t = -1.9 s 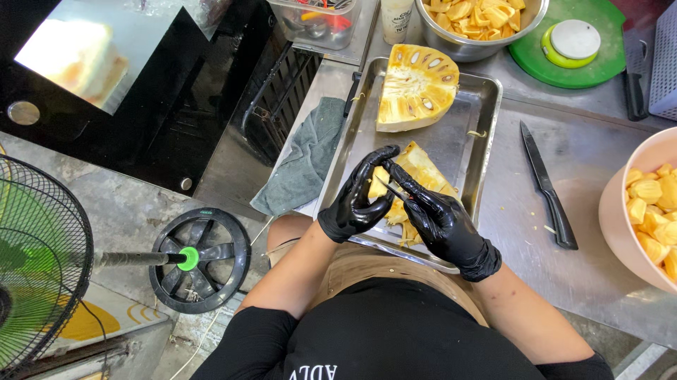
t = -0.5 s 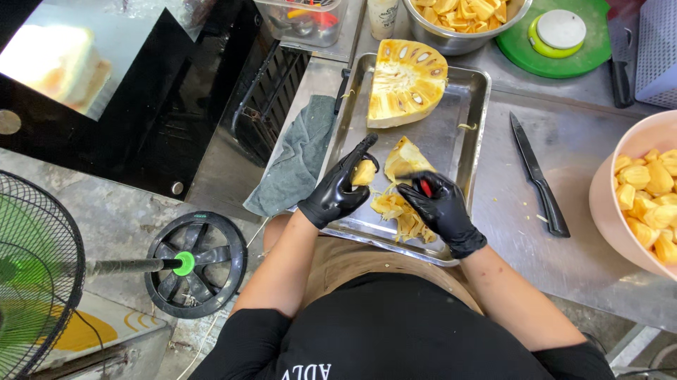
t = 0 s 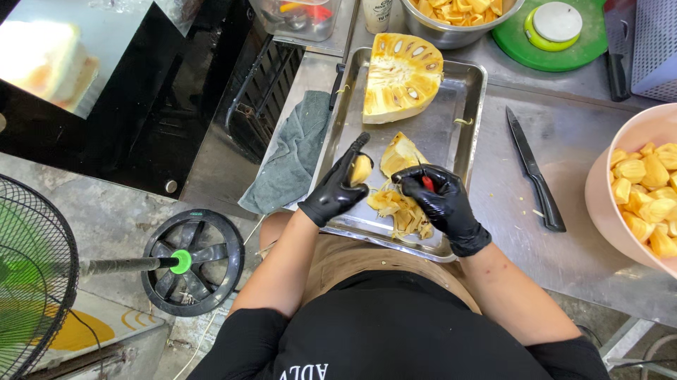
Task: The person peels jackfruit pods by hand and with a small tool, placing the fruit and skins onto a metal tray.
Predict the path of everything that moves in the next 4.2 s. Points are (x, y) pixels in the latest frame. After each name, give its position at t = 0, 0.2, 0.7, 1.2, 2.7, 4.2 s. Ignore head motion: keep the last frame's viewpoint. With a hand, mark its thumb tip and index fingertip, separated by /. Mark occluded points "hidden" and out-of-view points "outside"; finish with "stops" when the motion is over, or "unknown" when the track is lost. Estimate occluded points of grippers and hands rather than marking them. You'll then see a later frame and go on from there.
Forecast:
small red-handled knife: (426, 183) (418, 195) (419, 181) (410, 183) (625, 209) (437, 165)
small yellow jackfruit pod: (361, 170) (353, 166) (380, 173) (382, 172) hidden hidden
small jackfruit wedge: (403, 158) (403, 158) (403, 158) (403, 158) (403, 158) (414, 168)
left hand: (364, 191)/(365, 137) (345, 166)/(370, 143) (378, 190)/(381, 149) (381, 187)/(385, 152) (367, 156)/(365, 134) (392, 169)/(369, 140)
right hand: (402, 187)/(398, 179) (401, 201)/(408, 200) (394, 187)/(394, 169) (395, 184)/(395, 166) (644, 184)/(605, 170) (416, 185)/(419, 153)

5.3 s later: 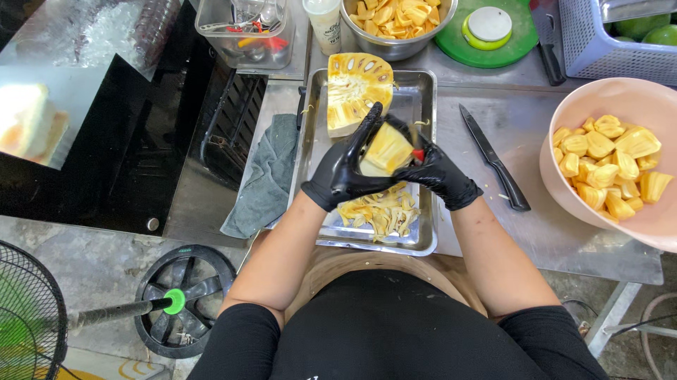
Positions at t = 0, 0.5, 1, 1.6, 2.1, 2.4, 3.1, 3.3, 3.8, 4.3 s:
small red-handled knife: (417, 153) (412, 165) (422, 143) (372, 180) (365, 175) (368, 178) (372, 171) (371, 170) (371, 175) (364, 168)
small jackfruit wedge: (386, 150) (379, 152) (358, 165) (348, 160) (346, 162) (343, 160) (336, 158) stops
left hand: (393, 182)/(378, 109) (389, 183)/(375, 126) (334, 149)/(369, 146) (319, 151)/(334, 131) (322, 159)/(333, 135) (315, 163)/(327, 134) (312, 163)/(320, 136) (315, 166)/(320, 139) (312, 167)/(316, 141) (309, 162)/(317, 137)
right hand: (396, 181)/(392, 127) (409, 160)/(395, 151) (407, 152)/(412, 133) (385, 195)/(382, 160) (374, 189)/(375, 153) (375, 191)/(376, 156) (373, 184)/(372, 148) (374, 178)/(373, 144) (373, 183)/(369, 151) (374, 175)/(368, 143)

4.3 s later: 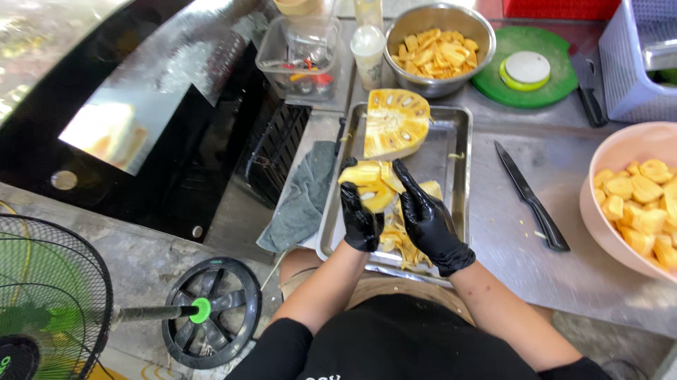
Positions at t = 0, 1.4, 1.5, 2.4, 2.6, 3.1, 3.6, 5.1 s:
small red-handled knife: (396, 190) (423, 178) (427, 179) (437, 202) (418, 207) (432, 201) (452, 187) (417, 178)
small jackfruit wedge: (371, 185) (380, 190) (382, 193) (396, 207) (400, 219) (412, 216) (421, 209) (398, 190)
left hand: (345, 183)/(353, 161) (347, 171)/(391, 162) (347, 175)/(393, 169) (392, 225)/(390, 181) (407, 225)/(410, 192) (404, 217)/(415, 206) (405, 211)/(421, 194) (364, 193)/(362, 173)
right hand: (405, 197)/(401, 168) (431, 189)/(425, 179) (437, 190)/(429, 186) (419, 232)/(425, 188) (406, 248)/(403, 197) (414, 241)/(407, 199) (427, 230)/(414, 188) (396, 189)/(401, 178)

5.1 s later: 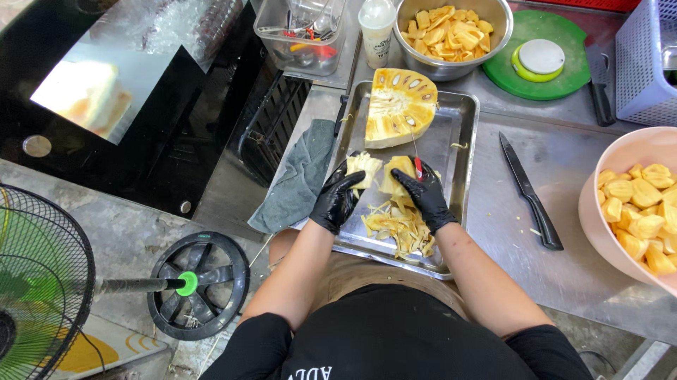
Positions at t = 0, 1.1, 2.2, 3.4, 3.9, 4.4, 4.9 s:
small red-handled knife: (418, 163) (436, 162) (428, 186) (407, 208) (395, 195) (411, 197) (416, 194)
small jackfruit wedge: (399, 175) (423, 179) stops
pale fibrous jackfruit pod: (363, 170) (379, 173) (391, 177) (379, 176) (386, 181) (385, 183) (381, 188)
left hand: (362, 177)/(361, 155) (400, 194)/(393, 158) (397, 193)/(384, 163) (385, 190)/(378, 156) (391, 197)/(391, 167) (394, 197)/(387, 169) (396, 207)/(394, 169)
right hand: (396, 174)/(401, 162) (426, 174)/(421, 154) (409, 201)/(413, 185) (411, 219)/(409, 191) (401, 209)/(399, 175) (410, 207)/(408, 172) (418, 197)/(412, 168)

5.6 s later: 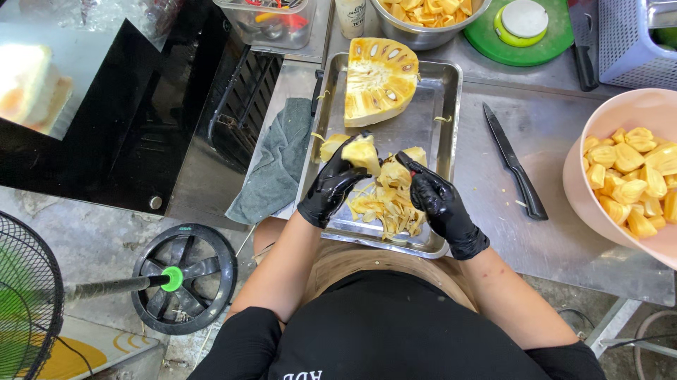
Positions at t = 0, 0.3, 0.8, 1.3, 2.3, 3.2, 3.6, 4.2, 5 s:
small red-handled knife: (408, 172) (416, 171) (414, 170) (417, 170) (413, 159) (399, 180) (387, 172) (398, 171) (418, 168)
pale fibrous jackfruit pod: (361, 154) (370, 161) (378, 169) (376, 166) (370, 178) (366, 167) (374, 172) (370, 176) (358, 168)
left hand: (366, 176)/(364, 136) (385, 183)/(370, 133) (387, 183)/(377, 142) (385, 201)/(368, 135) (381, 188)/(374, 156) (371, 188)/(366, 146) (380, 189)/(374, 152) (384, 196)/(379, 153) (386, 180)/(377, 164)
right hand: (416, 178)/(403, 160) (391, 187)/(395, 159) (391, 184)/(393, 166) (394, 182)/(396, 159) (384, 178)/(380, 164) (405, 190)/(398, 174) (394, 183)/(391, 158) (402, 182)/(398, 154) (401, 182)/(400, 166)

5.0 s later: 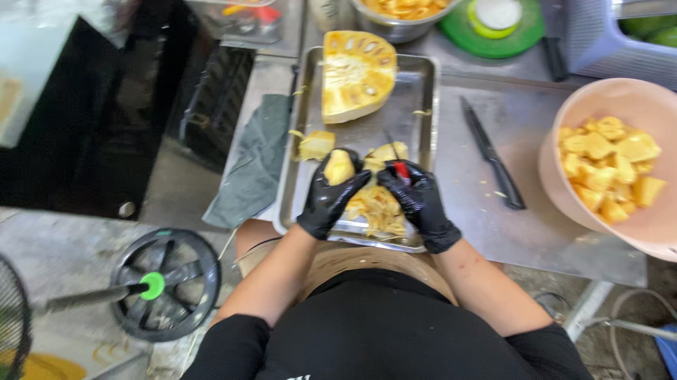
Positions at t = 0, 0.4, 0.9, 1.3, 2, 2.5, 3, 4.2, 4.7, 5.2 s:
small red-handled knife: (399, 165) (403, 166) (404, 165) (398, 154) (407, 164) (390, 166) (398, 162) (395, 159) (403, 159) (384, 160)
pale fibrous jackfruit pod: (338, 167) (340, 169) (330, 166) (335, 167) (332, 169) (337, 171) (325, 169) (338, 169) (357, 189) (331, 164)
left hand: (368, 178)/(358, 162) (352, 169)/(354, 160) (356, 168)/(348, 155) (367, 172)/(353, 156) (357, 175)/(349, 165) (362, 180)/(357, 170) (349, 180)/(347, 171) (373, 186)/(355, 157) (378, 185)/(368, 169) (358, 171)/(348, 161)

